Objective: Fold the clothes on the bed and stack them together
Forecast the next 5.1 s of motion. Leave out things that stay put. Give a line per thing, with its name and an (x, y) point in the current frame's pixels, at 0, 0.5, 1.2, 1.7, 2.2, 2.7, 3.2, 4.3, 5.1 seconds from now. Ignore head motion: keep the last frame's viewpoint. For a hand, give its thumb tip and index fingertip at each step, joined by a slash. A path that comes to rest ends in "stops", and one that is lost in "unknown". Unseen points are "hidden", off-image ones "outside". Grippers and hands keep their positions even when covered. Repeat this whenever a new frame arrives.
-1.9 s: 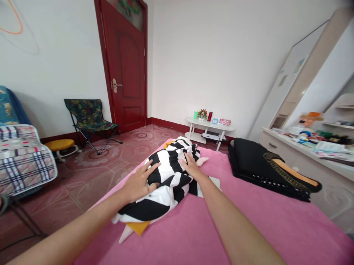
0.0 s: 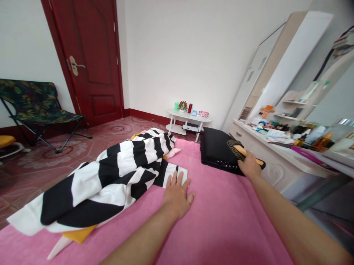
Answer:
black top with gold-patterned trim: (227, 150) (231, 152) (196, 236) (197, 220) (195, 227) (194, 226) outside (190, 245) (175, 241)
left hand: (195, 193)/(191, 179) (194, 193)/(191, 179) (125, 189)/(136, 168) (133, 227)/(142, 196) outside outside unknown
right hand: (239, 159)/(245, 151) (236, 168)/(242, 164) (237, 249)/(209, 228) (233, 231)/(232, 209) (226, 195)/(221, 183) (229, 209)/(225, 204) (229, 216)/(225, 198) (249, 225)/(242, 213) (217, 184)/(214, 177)

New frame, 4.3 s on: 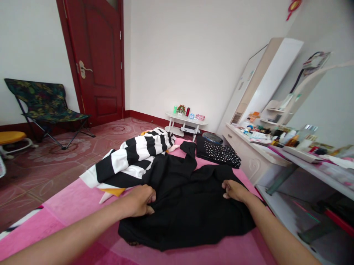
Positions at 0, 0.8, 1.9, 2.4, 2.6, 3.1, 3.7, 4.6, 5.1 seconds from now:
black top with gold-patterned trim: (187, 204) (177, 198) (188, 196) (191, 202) (179, 184) (136, 167) (136, 166) (123, 170) (123, 170)
left hand: (150, 212)/(151, 206) (153, 190)/(157, 178) (161, 195)/(160, 175) (158, 225)/(165, 186) (147, 208)/(156, 170) (136, 169)/(140, 146) (139, 165)/(138, 148) (194, 180)/(190, 170) (192, 178)/(189, 168)
right hand: (227, 194)/(224, 187) (206, 165)/(204, 162) (214, 169)/(215, 169) (224, 189)/(219, 180) (214, 161)/(211, 155) (145, 132)/(148, 128) (165, 159)/(167, 150) (223, 168)/(224, 171) (217, 158)/(223, 157)

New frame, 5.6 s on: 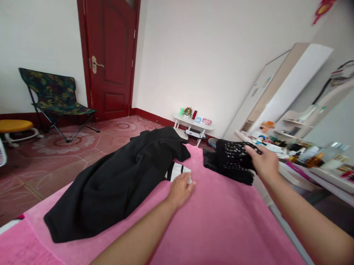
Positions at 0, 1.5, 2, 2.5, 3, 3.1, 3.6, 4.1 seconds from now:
black polka-dot garment: hidden hidden (202, 203) (205, 209) (221, 213) (216, 208) (213, 199) (206, 209)
left hand: (194, 182)/(193, 174) (222, 258)/(223, 255) (170, 150)/(168, 145) (181, 181)/(181, 164) (180, 159)/(183, 156) (177, 149)/(179, 144) unknown

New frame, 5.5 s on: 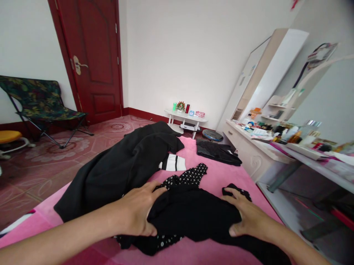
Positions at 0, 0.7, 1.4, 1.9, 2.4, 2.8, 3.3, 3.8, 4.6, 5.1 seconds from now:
black polka-dot garment: (191, 212) (185, 201) (146, 134) (135, 165) (128, 173) (132, 173) (132, 169) (117, 172) stops
left hand: (154, 235)/(168, 190) (150, 235)/(156, 213) (91, 161)/(117, 135) (107, 196)/(121, 167) (122, 160)/(122, 152) (178, 134)/(183, 129) (157, 131)/(156, 129) (192, 159)/(193, 153) (193, 172)/(187, 161) (184, 168)/(174, 159)
right hand: (235, 232)/(222, 200) (206, 187)/(192, 171) (187, 98)/(186, 89) (168, 149)/(161, 134) (194, 172)/(197, 164) (198, 173)/(199, 168) (198, 173)/(200, 168) (199, 174)/(200, 168) (227, 164)/(228, 163) (227, 178)/(226, 174)

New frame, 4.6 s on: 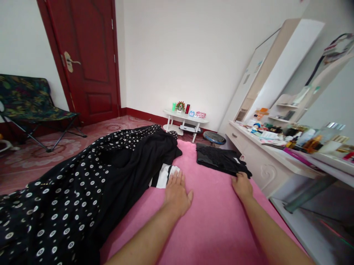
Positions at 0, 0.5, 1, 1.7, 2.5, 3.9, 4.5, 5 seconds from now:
black garment with leather-look panel: (222, 160) (224, 170) (217, 183) (200, 211) (199, 209) hidden outside outside
left hand: (192, 190)/(184, 174) (180, 185)/(168, 172) (169, 193)/(168, 178) (185, 214)/(185, 201) (190, 229)/(198, 210) (137, 192)/(153, 201) (159, 215)/(182, 186) outside
right hand: (235, 177)/(235, 175) (236, 200)/(235, 192) unknown

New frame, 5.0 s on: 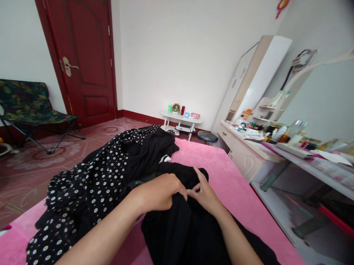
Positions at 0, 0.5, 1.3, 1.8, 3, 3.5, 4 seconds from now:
black garment with leather-look panel: (188, 221) (209, 215) (216, 226) (220, 191) (233, 202) (223, 217) (223, 216)
left hand: (169, 197)/(189, 208) (152, 189)/(173, 192) (171, 208)/(184, 187) (180, 135)/(188, 123) (172, 183)/(198, 180) (162, 207)/(161, 214) (173, 207)/(193, 213)
right hand: (190, 189)/(193, 167) (250, 176)/(251, 174) (260, 226)/(259, 227) (245, 153)/(251, 146) (203, 230)/(192, 227) outside/(208, 247) outside/(244, 248)

